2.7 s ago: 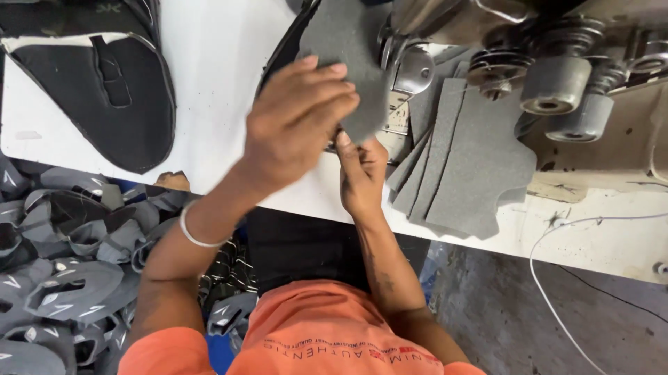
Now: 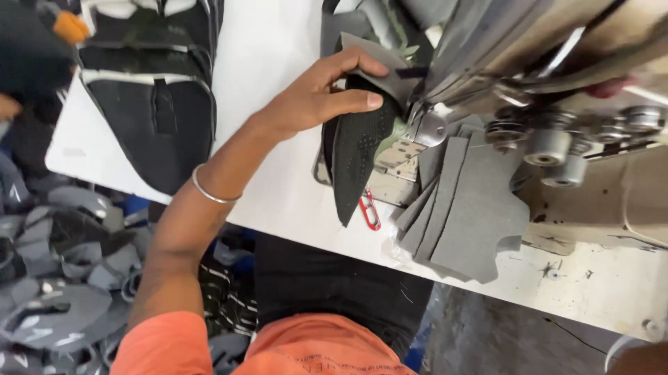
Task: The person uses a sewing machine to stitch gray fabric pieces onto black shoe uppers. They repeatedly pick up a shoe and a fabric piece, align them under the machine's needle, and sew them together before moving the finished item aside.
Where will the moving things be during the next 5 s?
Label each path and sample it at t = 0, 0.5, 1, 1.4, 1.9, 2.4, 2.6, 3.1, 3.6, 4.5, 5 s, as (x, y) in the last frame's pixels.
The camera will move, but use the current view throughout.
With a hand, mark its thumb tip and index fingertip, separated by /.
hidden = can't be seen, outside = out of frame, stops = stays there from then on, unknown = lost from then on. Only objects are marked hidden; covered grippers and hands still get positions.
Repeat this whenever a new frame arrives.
black shoe upper with gray lining attached: (363, 125) (366, 5) (352, 34) (321, 29) stops
black shoe upper with green trim: (155, 127) (155, 127) (155, 127) (155, 127) (155, 127) (155, 127) (155, 127) (155, 127) (155, 127) (226, 200) (181, 171)
gray fabric piece: (485, 208) (485, 208) (485, 208) (485, 208) (485, 208) (485, 208) (485, 208) (485, 208) (430, 176) (405, 196) (269, 262)
left hand: (374, 109)/(384, 74) outside (332, 38)/outside (307, 45)/(296, 17) (305, 54)/(303, 39) (310, 65)/(311, 51) (312, 59)/(306, 29) (346, 68)/(332, 21) (318, 68)/(316, 51) (247, 228)/(248, 180) (211, 201)/(209, 181)

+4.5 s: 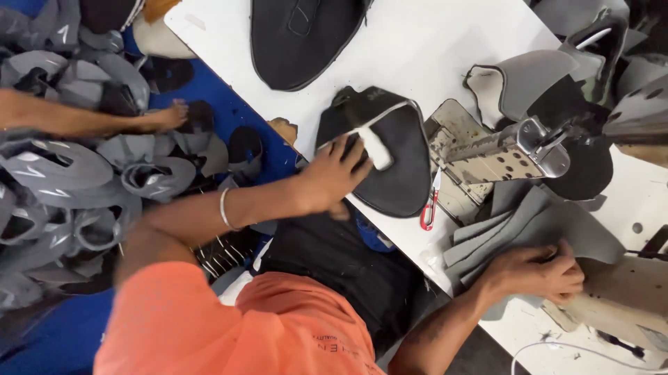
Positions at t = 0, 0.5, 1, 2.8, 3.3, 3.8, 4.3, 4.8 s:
black shoe upper with green trim: (378, 151) (411, 105) (405, 111) (618, 102) (621, 116) (614, 118) (570, 102) (539, 107)
gray fabric piece: (548, 242) (486, 238) (368, 181) (508, 153) (519, 146) (516, 143) (504, 162) (485, 196)
left hand: (344, 186)/(379, 146) (363, 144)/(372, 127) (354, 151)/(353, 153) (534, 146)/(564, 120) (548, 145)/(575, 120) (557, 142)/(592, 104) (538, 142)/(553, 93) (539, 162)/(556, 140)
right hand: (549, 251)/(563, 244) (480, 251)/(487, 246) (392, 176)/(394, 169) (631, 262)/(644, 259) unknown

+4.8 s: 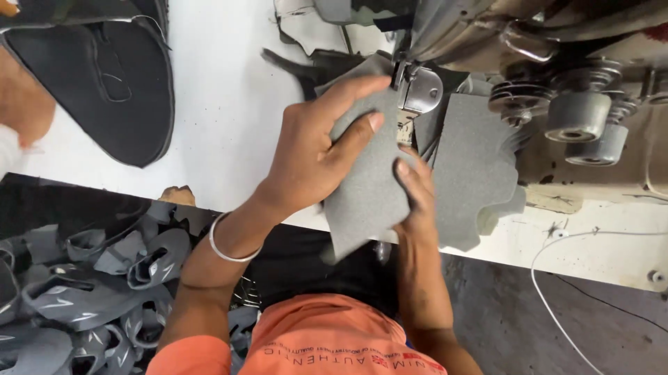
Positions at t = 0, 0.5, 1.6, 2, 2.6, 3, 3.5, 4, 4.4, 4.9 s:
black shoe upper with green trim: (324, 75) (319, 66) (303, 58) (322, 32) (285, 148) (317, 169) (318, 159) (313, 137) (309, 118) (293, 81)
gray fabric piece: (365, 172) (365, 141) (348, 99) (345, 89) (337, 79) (342, 82) (346, 83) (345, 108) (354, 99) (347, 68)
left hand: (377, 120)/(379, 86) (370, 95)/(372, 62) (357, 169)/(377, 129) (339, 130)/(375, 117) (335, 104)/(365, 89) (334, 113)/(363, 88) (345, 104)/(375, 91) (370, 154)/(379, 133) (402, 158)/(402, 129) (367, 120)/(374, 112)
right hand: (399, 165)/(386, 148) (406, 156)/(408, 178) (337, 190)/(345, 166) (307, 165)/(308, 144) (316, 131)/(313, 112) (342, 156)/(344, 173) (342, 143)/(340, 126) (388, 166)/(395, 150) (402, 148)/(404, 146) (341, 150)/(343, 126)

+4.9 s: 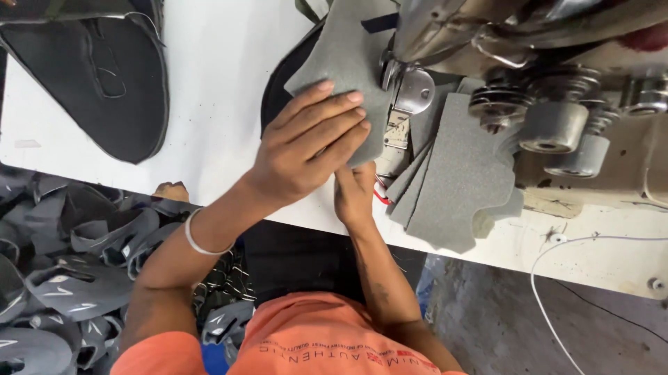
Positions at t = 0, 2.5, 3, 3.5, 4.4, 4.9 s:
black shoe upper with green trim: (287, 89) (363, 104) outside (368, 9) stops
gray fabric piece: (344, 73) outside outside (353, 24) stops
left hand: (361, 129)/(369, 121) (381, 52)/outside outside (333, 29)/outside (329, 45)/(336, 16) (328, 42)/(335, 14)

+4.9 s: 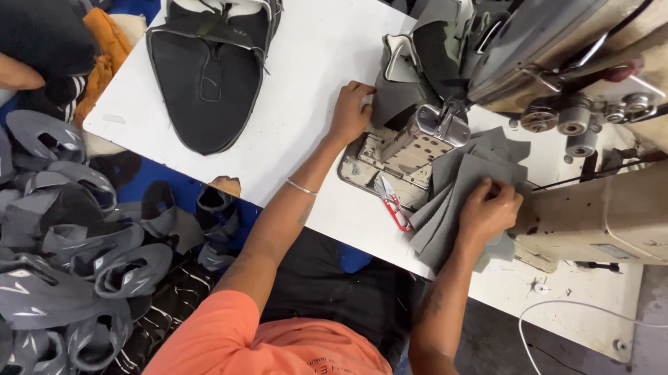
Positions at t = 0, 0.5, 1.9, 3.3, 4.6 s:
black shoe upper with green trim: (207, 89) (207, 89) (309, 157) (310, 166) (413, 119)
gray fabric piece: (480, 198) (480, 203) (388, 250) (297, 216) (389, 150)
left hand: (365, 107)/(374, 90) (348, 98)/(351, 77) (283, 187)/(295, 180) (305, 204)/(295, 197) (404, 143)/(413, 116)
right hand: (487, 182)/(494, 186) (479, 190)/(504, 196) (410, 228)/(413, 225) (317, 212)/(313, 195) unknown

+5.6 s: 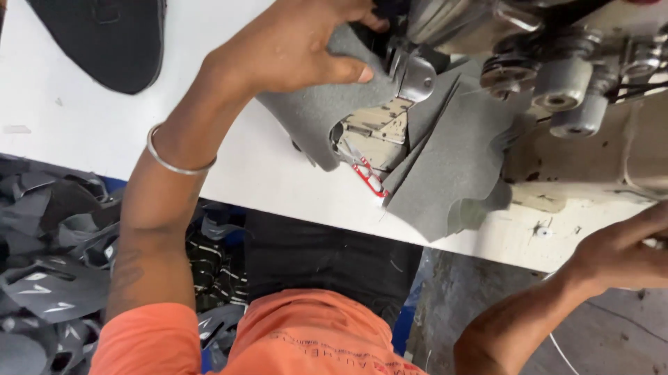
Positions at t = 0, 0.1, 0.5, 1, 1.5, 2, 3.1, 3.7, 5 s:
black shoe upper with green trim: (371, 36) (369, 32) (362, 16) (314, 43) (307, 17) (337, 18) (337, 84) (327, 78) (337, 84)
gray fabric piece: (324, 99) (324, 100) (327, 102) (364, 132) (353, 83) (368, 89) (396, 108) (391, 103) (381, 98)
right hand: outside/(643, 224) (645, 205)/(631, 202) (348, 125)/(345, 115) (385, 143)/(392, 142) (378, 119)/(377, 121) (395, 123)/(391, 123) (415, 148)/(410, 170) (388, 180)/(398, 149) (392, 147)/(383, 158)

